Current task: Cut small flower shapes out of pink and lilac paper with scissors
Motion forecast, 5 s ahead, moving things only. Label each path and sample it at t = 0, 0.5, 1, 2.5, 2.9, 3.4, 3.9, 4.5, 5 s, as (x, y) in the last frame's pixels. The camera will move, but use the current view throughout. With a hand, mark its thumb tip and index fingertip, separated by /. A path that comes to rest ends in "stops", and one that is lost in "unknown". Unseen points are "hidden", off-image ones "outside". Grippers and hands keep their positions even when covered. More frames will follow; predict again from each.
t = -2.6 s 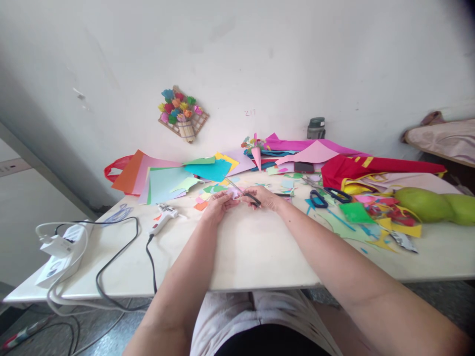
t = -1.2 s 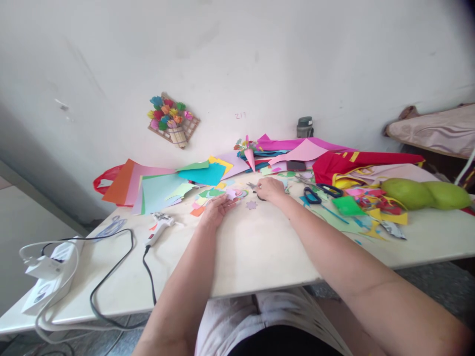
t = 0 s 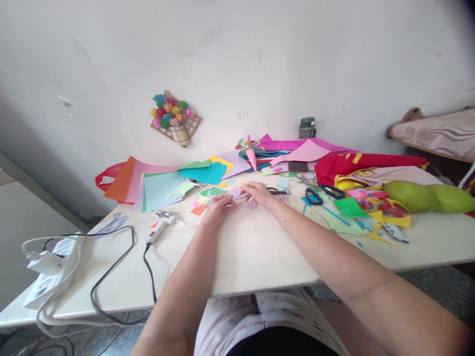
right hand: (240, 187)/(239, 190) (236, 192)/(244, 197) (235, 193)/(242, 200) (236, 196)/(244, 200) (248, 191)/(249, 193) (252, 207)/(252, 204) (253, 205)/(251, 205) (255, 210)/(258, 207) (255, 210)/(261, 209)

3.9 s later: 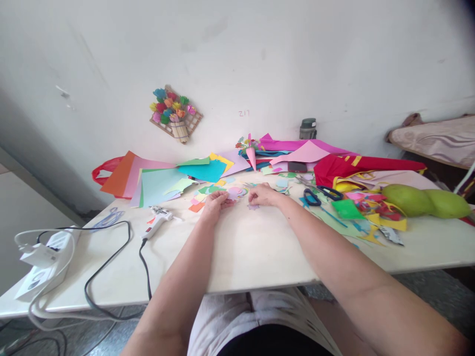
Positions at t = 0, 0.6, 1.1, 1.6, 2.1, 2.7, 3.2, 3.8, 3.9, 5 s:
lilac paper flower: (252, 206) (252, 206) (252, 207) (251, 207) (249, 197) (236, 196) stops
right hand: (252, 204)/(249, 204) (253, 209)/(256, 206) (253, 209)/(259, 208) (253, 208)/(256, 207) (252, 200)/(250, 203) (237, 196)/(240, 198) (234, 193)/(239, 198) (240, 196)/(244, 200) (239, 196)/(243, 200) (239, 196)/(238, 204)

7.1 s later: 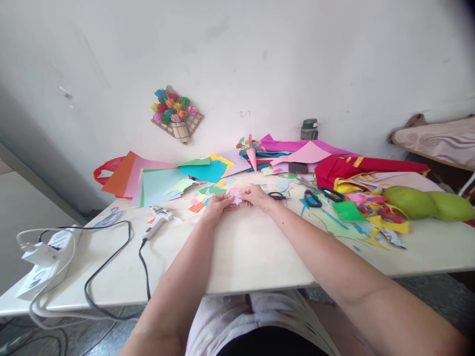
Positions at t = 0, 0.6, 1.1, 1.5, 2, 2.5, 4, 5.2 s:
lilac paper flower: (237, 199) (237, 199) (236, 198) (236, 198) (237, 198) (236, 199) (248, 203) (248, 203)
right hand: (236, 197)/(242, 200) (233, 195)/(241, 200) (233, 196)/(241, 199) (235, 194)/(237, 195) (235, 196)/(236, 194) (235, 193)/(241, 196) (251, 185)/(254, 187) (243, 191)/(244, 195)

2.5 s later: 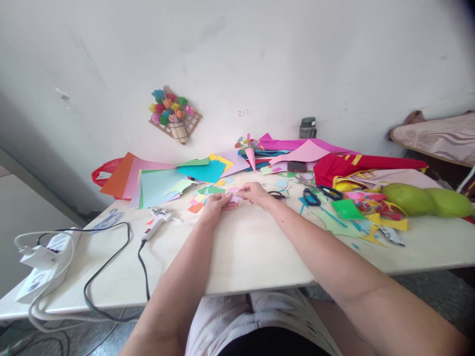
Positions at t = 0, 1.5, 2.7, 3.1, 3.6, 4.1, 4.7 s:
black-handled scissors: (273, 195) (273, 195) (273, 195) (273, 195) (257, 198) (253, 195) (235, 188)
lilac paper flower: (235, 199) (247, 203) stops
right hand: (234, 193)/(240, 196) (250, 185)/(252, 186) (241, 191)/(243, 195) (269, 195)/(265, 190) (272, 198)/(265, 193) (270, 192)/(263, 190) (236, 193)/(241, 187)

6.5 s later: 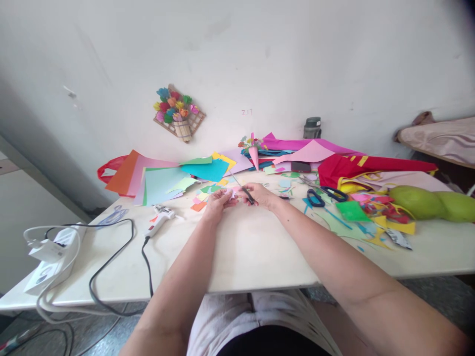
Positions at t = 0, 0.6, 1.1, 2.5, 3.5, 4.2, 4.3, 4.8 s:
left hand: (234, 191)/(231, 194) (231, 188)/(227, 192) (229, 188)/(225, 191) (228, 188)/(224, 192) (227, 188)/(223, 192) (226, 188)/(223, 191) (226, 188)/(223, 191) (225, 187)/(219, 193)

